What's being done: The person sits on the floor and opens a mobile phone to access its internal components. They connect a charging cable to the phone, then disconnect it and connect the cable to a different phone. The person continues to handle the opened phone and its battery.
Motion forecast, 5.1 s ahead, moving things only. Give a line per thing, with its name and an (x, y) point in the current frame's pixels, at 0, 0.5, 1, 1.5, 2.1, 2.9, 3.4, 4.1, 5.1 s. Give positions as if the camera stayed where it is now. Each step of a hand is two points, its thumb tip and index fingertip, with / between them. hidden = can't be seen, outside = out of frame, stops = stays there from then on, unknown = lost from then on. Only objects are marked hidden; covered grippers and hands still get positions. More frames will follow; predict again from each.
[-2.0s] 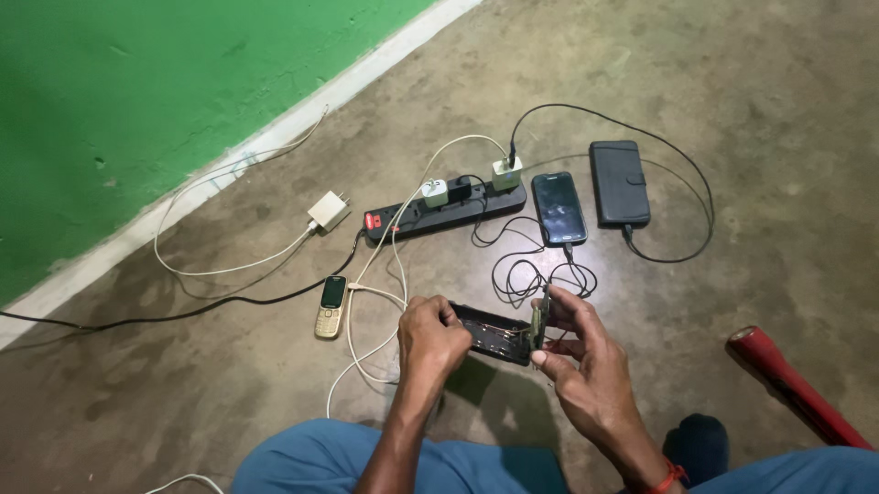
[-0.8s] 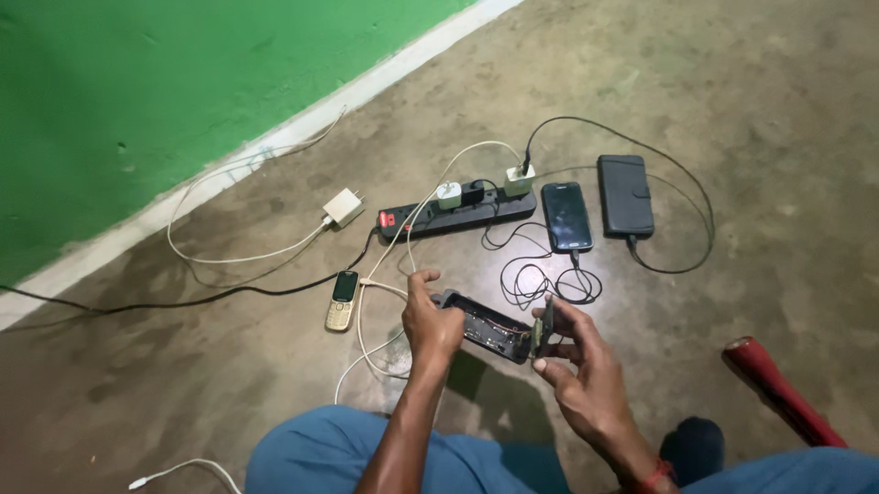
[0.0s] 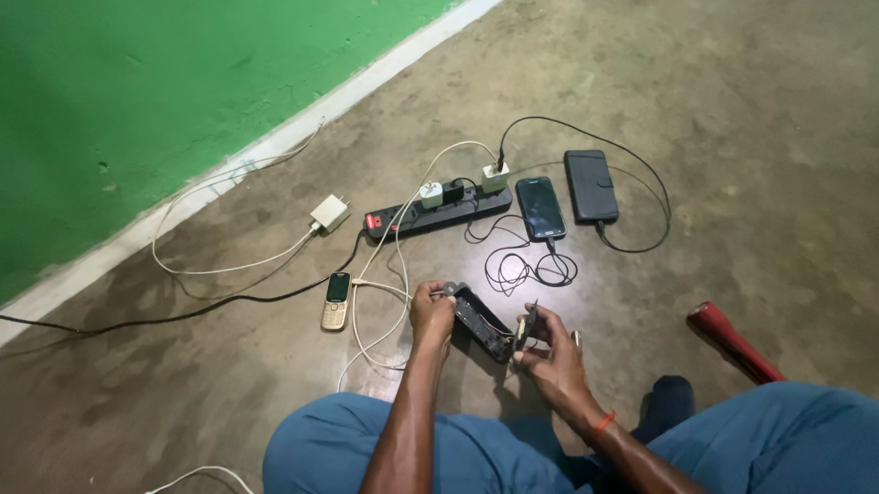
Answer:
right hand: (520, 354)/(526, 306) (518, 356)/(525, 309) (515, 359)/(527, 313) (511, 358)/(526, 312) (518, 357)/(529, 307) (518, 357)/(526, 308) (520, 356)/(528, 306) (525, 349)/(530, 307) (517, 334)/(509, 315)

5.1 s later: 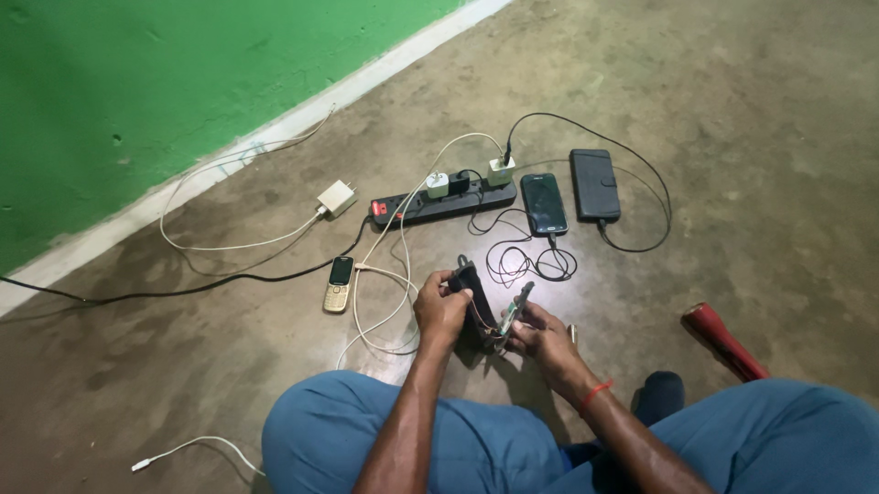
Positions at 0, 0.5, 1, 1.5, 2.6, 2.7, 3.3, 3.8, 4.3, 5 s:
black phone body casing: (475, 302) (474, 310) (473, 309) (473, 311) (473, 317) stops
black phone cover with green battery: (514, 314) (502, 314) (493, 313) (494, 310) (503, 312) (500, 314) (499, 319) stops
right hand: (516, 321)/(510, 303) (510, 322)/(501, 306) (508, 328)/(497, 310) (506, 328)/(501, 308) (509, 328)/(497, 314) (512, 331)/(496, 315) (516, 333)/(505, 334) (521, 343)/(513, 340) (520, 352)/(519, 349) (526, 357)/(523, 346)

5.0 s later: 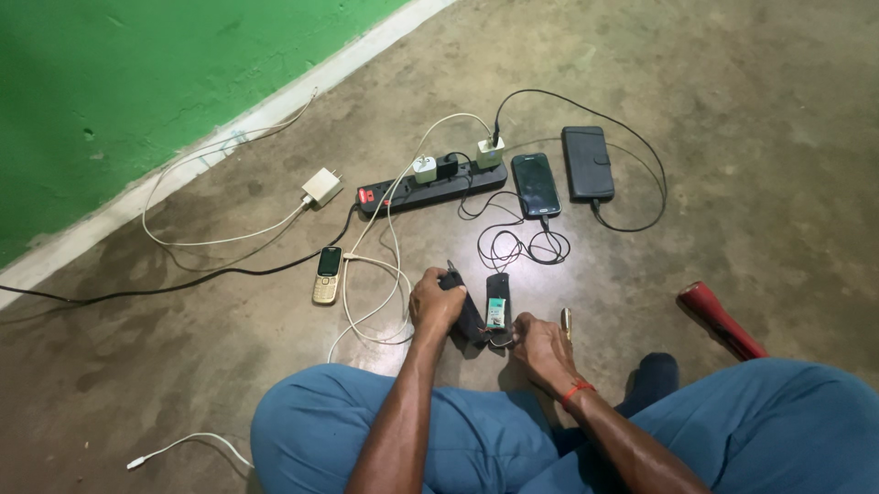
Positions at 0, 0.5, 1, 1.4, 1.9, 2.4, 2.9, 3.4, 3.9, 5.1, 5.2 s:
black phone cover with green battery: (497, 307) (498, 307) (496, 308) (497, 306) (496, 305) (494, 304) (492, 298) (492, 299) (491, 297) (490, 283) (490, 283)
left hand: (462, 289)/(444, 272) (462, 292)/(438, 272) (462, 298)/(435, 266) (458, 297)/(441, 266) (457, 292)/(455, 281) (481, 305)/(476, 281) (488, 309)/(474, 294) (485, 300)/(473, 293) (487, 310)/(474, 294) (489, 304)/(481, 289) (488, 302)/(479, 289)
right hand: (521, 343)/(518, 333) (523, 336)/(518, 329) (514, 323)/(512, 321) (514, 317)/(515, 321) (509, 315)/(507, 319) (507, 317)/(505, 320) (503, 317)/(504, 318) (501, 316)/(501, 319) (500, 317)/(499, 319) (494, 309)/(496, 306) (494, 310)/(496, 307)

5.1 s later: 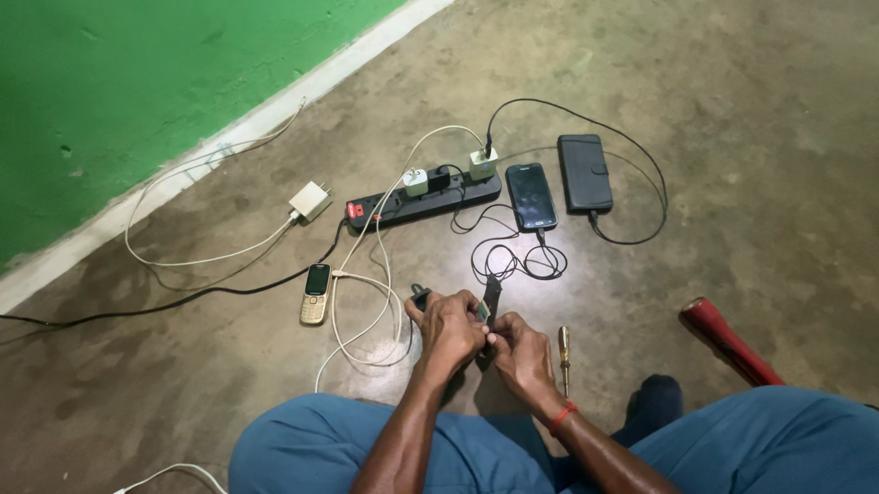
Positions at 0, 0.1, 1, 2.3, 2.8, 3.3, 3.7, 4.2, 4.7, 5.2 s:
black phone body casing: (453, 327) (454, 326) (455, 327) (456, 331) (455, 335) (454, 337) (456, 346) (453, 336) (458, 327) (462, 327)
black phone cover with green battery: (488, 306) (487, 306) (492, 307) (490, 312) (492, 316) (491, 319) (495, 319) (507, 326) stops
left hand: (486, 328)/(478, 313) (486, 327)/(476, 313) (485, 321)/(481, 315) (479, 315)/(479, 307) (471, 328)/(478, 309) (464, 323)/(475, 308) (458, 308)/(464, 294) (433, 293)/(444, 278) (419, 295)/(424, 283) (449, 323)/(446, 308)
right hand: (491, 333)/(494, 330) (492, 334)/(494, 331) (490, 330)/(495, 306) (493, 331)/(488, 309) (495, 335)/(488, 317) (495, 339)/(486, 315) (501, 337)/(492, 320) (509, 343)/(511, 333) (515, 348)/(513, 334) (518, 354)/(524, 329)

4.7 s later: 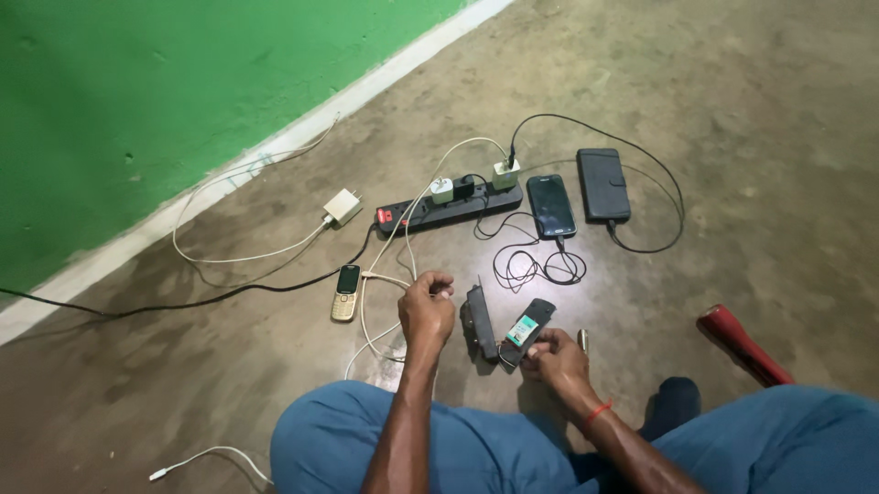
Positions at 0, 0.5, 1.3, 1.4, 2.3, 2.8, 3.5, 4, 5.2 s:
left hand: (443, 292)/(448, 281) (471, 319)/(468, 305) (485, 324)/(465, 296) (484, 320)/(466, 290) (454, 302)/(447, 279) (460, 298)/(461, 283) (464, 303)/(467, 290) (466, 301)/(468, 291) (473, 301)/(470, 296)
right hand: (533, 349)/(531, 336) (537, 351)/(542, 327) (506, 367)/(494, 339) (506, 362)/(494, 339) (508, 349)/(501, 337) (505, 347)/(500, 336) (505, 346)/(493, 335) stops

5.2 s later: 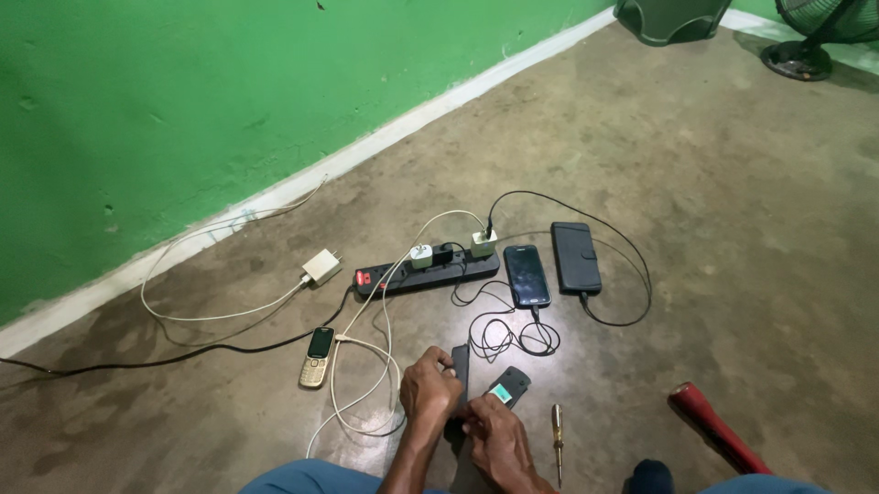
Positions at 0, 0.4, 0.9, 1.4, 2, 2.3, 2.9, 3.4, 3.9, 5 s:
left hand: (450, 371)/(447, 365) (451, 369)/(447, 361) (450, 375)/(450, 362) (453, 374)/(456, 364) (456, 373)/(457, 367) (457, 371)/(457, 367) (459, 372)/(458, 368) (463, 371)/(462, 369) (464, 371)/(466, 364) (474, 369)/(475, 360)
right hand: (480, 427)/(465, 411) (481, 429)/(466, 419) (478, 430)/(474, 415) (474, 431)/(471, 420) (472, 433)/(469, 420) (475, 432)/(470, 419) (471, 435)/(468, 415) (477, 432)/(471, 420) (477, 429)/(473, 416) (569, 325)/(571, 324)

